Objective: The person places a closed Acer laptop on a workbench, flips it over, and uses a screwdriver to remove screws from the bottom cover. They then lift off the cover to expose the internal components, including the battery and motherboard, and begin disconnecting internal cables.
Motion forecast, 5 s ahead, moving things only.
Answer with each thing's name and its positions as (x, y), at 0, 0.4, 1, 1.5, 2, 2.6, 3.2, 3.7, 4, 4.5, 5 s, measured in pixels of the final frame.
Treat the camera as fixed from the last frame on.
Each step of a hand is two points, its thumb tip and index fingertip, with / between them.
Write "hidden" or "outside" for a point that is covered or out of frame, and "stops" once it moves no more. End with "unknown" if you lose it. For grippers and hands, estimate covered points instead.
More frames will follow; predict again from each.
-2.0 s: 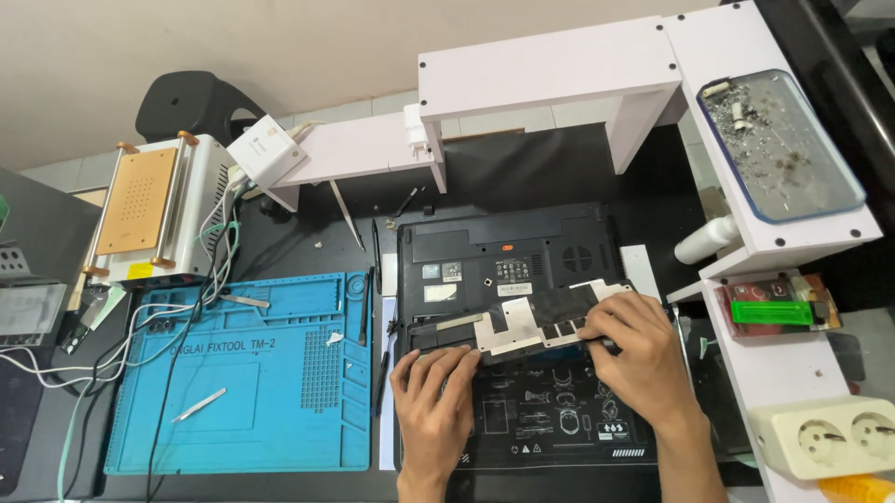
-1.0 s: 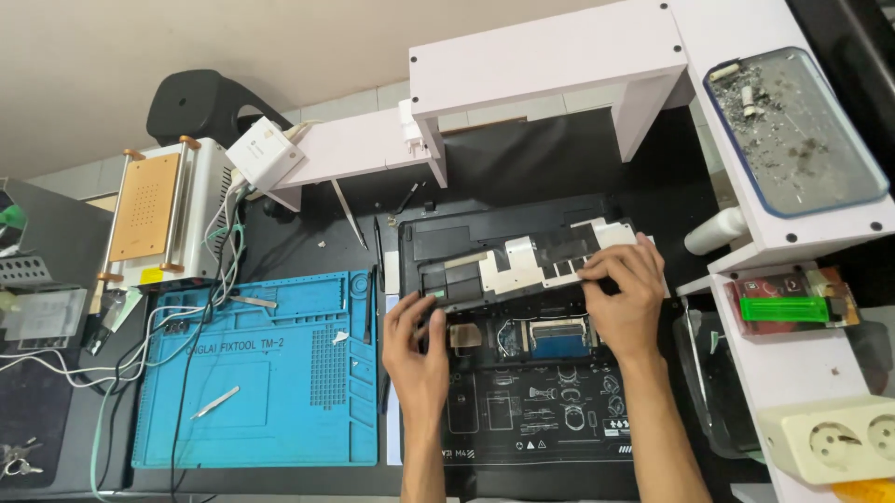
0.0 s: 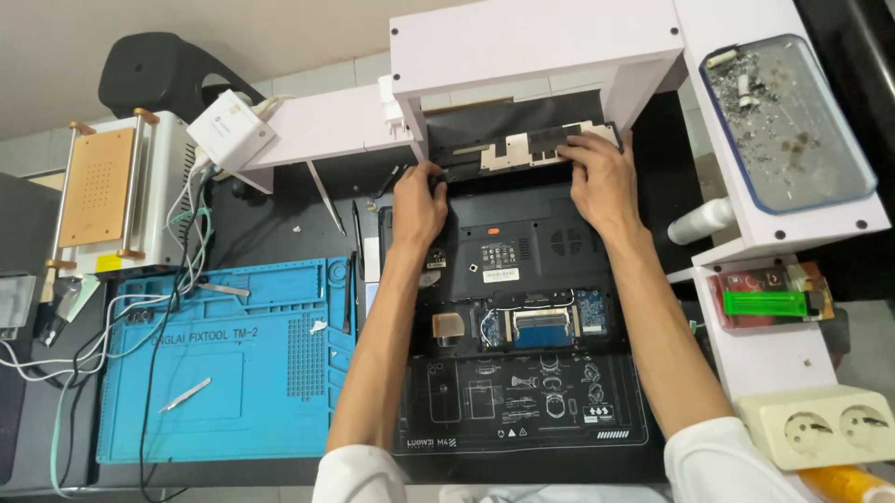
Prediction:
left hand: (440, 182)/(437, 170) (446, 182)/(435, 175) (462, 259)/(451, 232) (491, 334)/(481, 323) (490, 333)/(483, 329) (488, 327)/(480, 321) (488, 330)/(484, 321) (484, 343)/(483, 315) (487, 340)/(484, 314) (486, 339)/(485, 306) (489, 326)/(483, 322)
right hand: (580, 163)/(561, 148) (571, 168)/(558, 147) (556, 243)/(554, 214) (543, 317)/(538, 309) stops

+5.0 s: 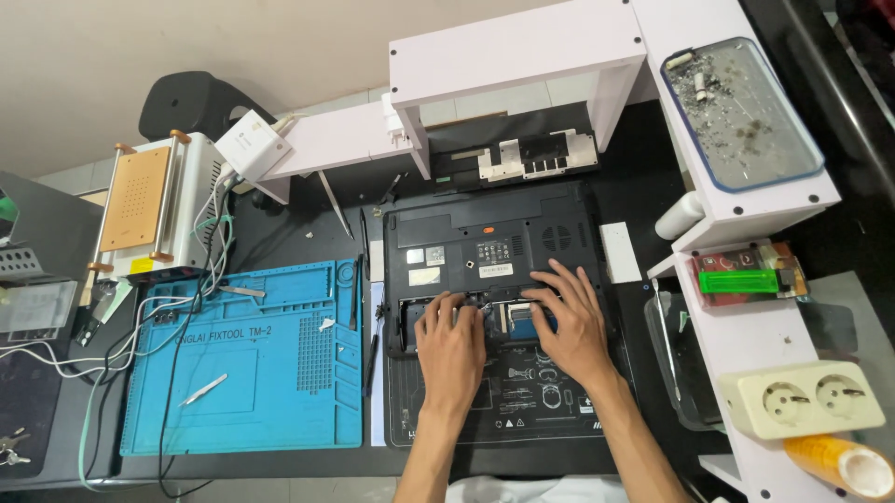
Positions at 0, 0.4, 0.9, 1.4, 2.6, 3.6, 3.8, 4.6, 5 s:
thin white antenna wire: (485, 306) (486, 301) (484, 295) (501, 299) (512, 299) (513, 302) (516, 304) (522, 302) (530, 303)
left hand: (478, 314)/(473, 311) (471, 295)/(469, 294) (472, 283)/(470, 281) (485, 280)/(484, 275) (495, 275)/(498, 270) (491, 299)/(493, 293) (491, 301)/(492, 295) (496, 308)/(496, 301) (511, 313)/(512, 306)
right hand: (534, 305)/(527, 297) (526, 309)/(522, 297) (523, 309)/(520, 299) (522, 308)/(521, 297) (522, 309)/(520, 297) (533, 302)/(537, 294) (536, 297)/(538, 289) (547, 298)/(556, 279) (552, 298)/(564, 283)

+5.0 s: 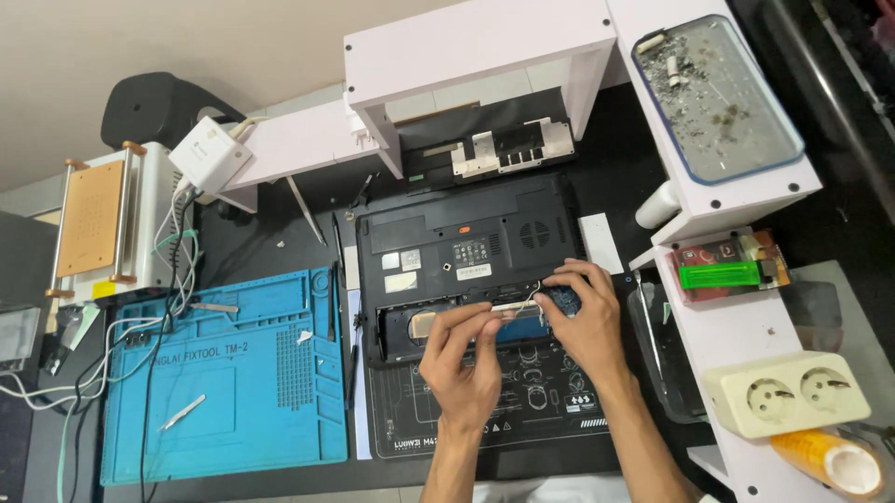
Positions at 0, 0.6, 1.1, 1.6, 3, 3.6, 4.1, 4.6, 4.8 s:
thin white antenna wire: (515, 306) (519, 316) (561, 223) (531, 223) (528, 228) stops
left hand: (494, 320)/(493, 313) (523, 355)/(525, 348) (465, 328)/(462, 317) (464, 328)/(460, 319) (460, 343)/(459, 316) (457, 340)/(459, 322) (460, 339)/(460, 318) (469, 326)/(460, 317) (466, 326)/(456, 315)

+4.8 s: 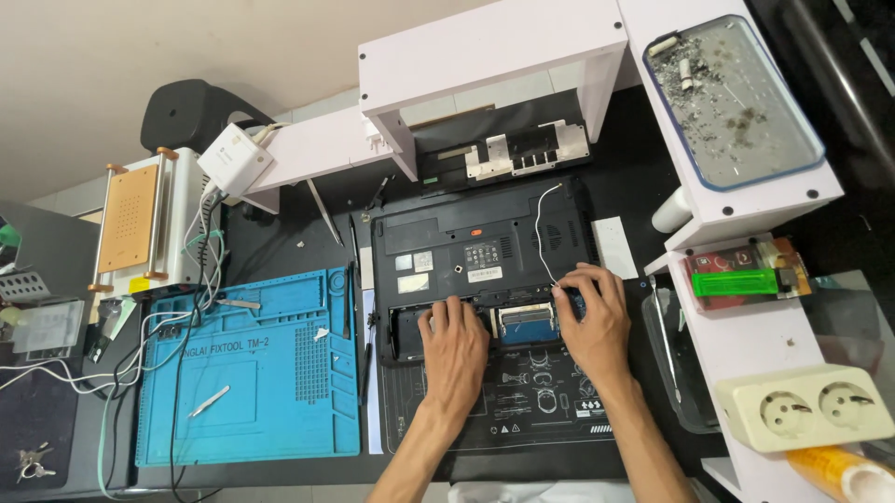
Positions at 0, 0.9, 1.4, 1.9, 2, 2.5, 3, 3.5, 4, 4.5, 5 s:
thin white antenna wire: (537, 231) (544, 232) (611, 256) (591, 262) (591, 264) (578, 286) (474, 344) (478, 345) (501, 359) (498, 364) (487, 350)
left hand: (475, 325)/(465, 313) (471, 334)/(464, 337) (470, 346)/(461, 349) (471, 350)/(463, 350) (470, 350)/(463, 351) (472, 351)/(463, 350) (468, 354)/(462, 354) (460, 350)/(455, 351) (460, 352)/(456, 347) (475, 354)/(476, 338) (421, 340)/(413, 326)
right hand: (557, 291)/(562, 287) (562, 292)/(567, 289) (578, 288)/(582, 284) (590, 277)/(590, 278) (596, 277)/(595, 277) (579, 303)/(581, 301) (567, 319)/(563, 308) (552, 322)/(550, 302) (553, 318)/(556, 306) (554, 323)/(556, 308) (583, 305)/(594, 280)

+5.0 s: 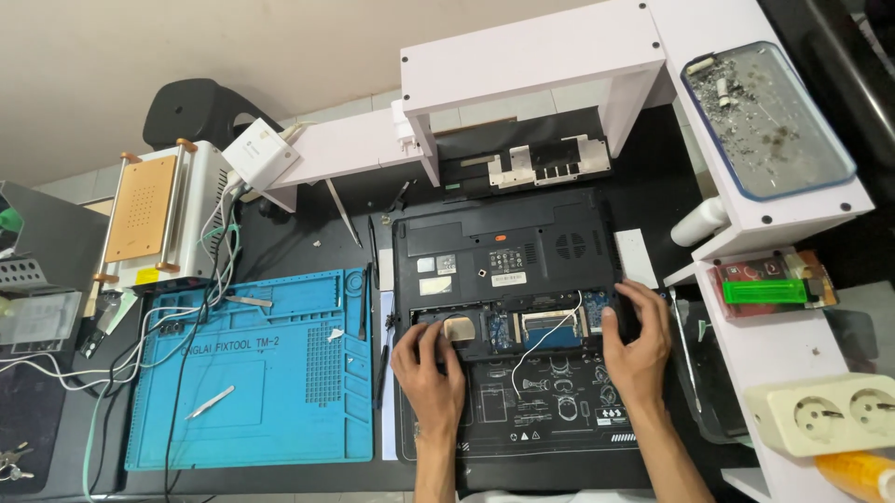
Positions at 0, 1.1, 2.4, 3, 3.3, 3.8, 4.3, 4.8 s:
black Acer laptop: (508, 277) (512, 279) (514, 280) (512, 280) (513, 278) (515, 267) (511, 246) (510, 250)
left hand: (444, 341)/(437, 326) (416, 340)/(400, 327) (474, 361)/(438, 337) (492, 368)/(467, 333) (489, 364)/(471, 335) (487, 348)/(466, 321) (479, 296)/(454, 279) (481, 312)/(459, 286)
right hand: (607, 311)/(619, 287) (611, 312)/(624, 293) (633, 319)/(650, 301) (667, 332)/(660, 298) (651, 338)/(635, 304) (597, 362)/(585, 346) (543, 344)/(541, 307) (543, 347)/(546, 317)

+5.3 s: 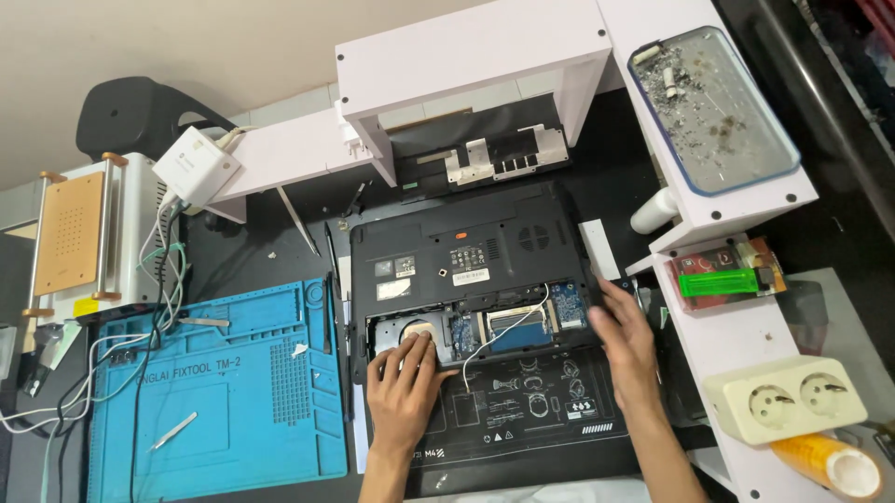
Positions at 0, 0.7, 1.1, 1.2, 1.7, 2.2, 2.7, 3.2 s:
black Acer laptop: (471, 277) (473, 292) stops
left hand: (450, 369)/(430, 344) (456, 383)/(439, 359) (457, 384)/(438, 360) (458, 383)/(438, 360) (457, 381)/(438, 357) (458, 380)/(438, 355) (460, 382)/(437, 356) (462, 376)/(443, 349)
right hand: (605, 309)/(600, 281) (574, 312)/(596, 289) (571, 317)/(597, 297) (571, 319)/(598, 297) stops

